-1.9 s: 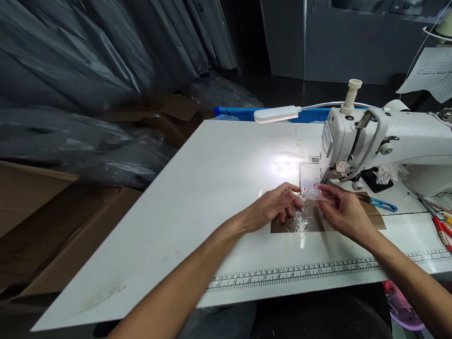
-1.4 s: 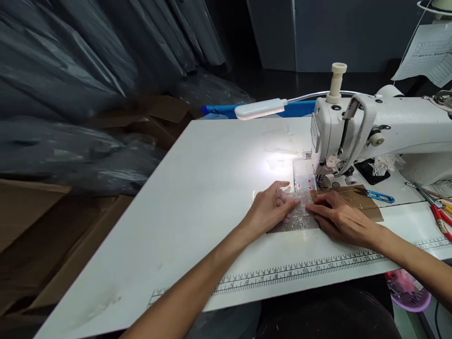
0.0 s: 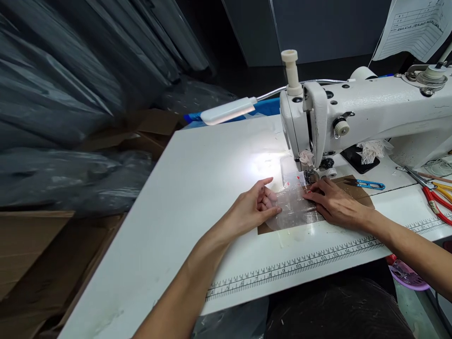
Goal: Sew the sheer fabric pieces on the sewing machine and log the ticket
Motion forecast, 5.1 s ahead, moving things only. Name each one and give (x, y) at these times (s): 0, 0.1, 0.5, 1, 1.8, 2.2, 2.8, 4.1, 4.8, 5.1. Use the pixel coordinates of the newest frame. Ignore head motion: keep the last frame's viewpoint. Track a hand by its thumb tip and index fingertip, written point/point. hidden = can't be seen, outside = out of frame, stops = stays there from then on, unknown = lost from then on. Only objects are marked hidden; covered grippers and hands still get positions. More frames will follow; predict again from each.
sheer white fabric piece: (293, 203) (294, 204) (289, 205) (291, 204) (293, 202) (294, 203) (292, 204) (296, 188) stops
left hand: (283, 208)/(277, 180) (282, 211)/(277, 179) (293, 239)/(298, 238) (302, 235)/(306, 239) (301, 232)/(307, 231) (300, 231)/(309, 228) (300, 231)/(306, 228) (304, 194)/(305, 181) stops

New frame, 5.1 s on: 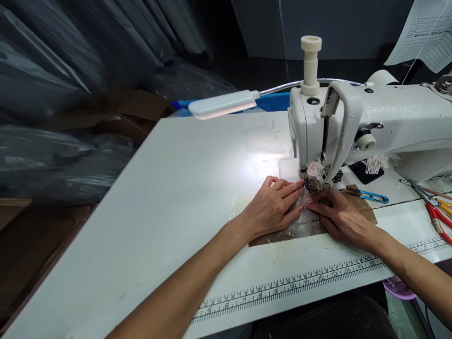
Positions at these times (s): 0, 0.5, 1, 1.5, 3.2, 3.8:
sheer white fabric piece: (297, 196) (297, 195) (297, 196) (297, 189) stops
left hand: (303, 205)/(307, 191) (304, 205)/(307, 191) (305, 204)/(307, 190) (306, 211)/(309, 204) (305, 213)/(307, 212) (305, 210)/(305, 214)

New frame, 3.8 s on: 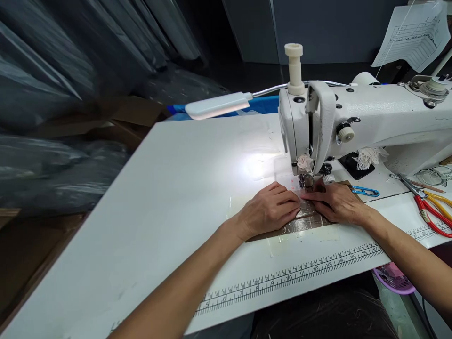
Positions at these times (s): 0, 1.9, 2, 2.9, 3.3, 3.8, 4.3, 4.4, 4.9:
sheer white fabric piece: (290, 183) (273, 168) (273, 167) (258, 171) (257, 170) (256, 205) (224, 192) (213, 204) (265, 232)
blue thread snips: (363, 191) (363, 191) (363, 191) (363, 191) (359, 192) (323, 205) (291, 195) (289, 193) (335, 200)
left hand: (299, 205)/(300, 209) (297, 204)/(298, 187) (298, 204)/(297, 188) (291, 206)/(281, 187) (278, 174)/(282, 174) (264, 198)/(257, 209) (224, 181)/(229, 173) (227, 202)/(235, 193) (266, 262)/(268, 253)
right hand: (314, 200)/(301, 195) (322, 184)/(324, 192) (324, 180)/(326, 190) (349, 186)/(339, 181) (362, 195)/(356, 188) (324, 207)/(320, 203) (299, 198)/(295, 186) (299, 197)/(294, 186) (337, 200)/(338, 185)

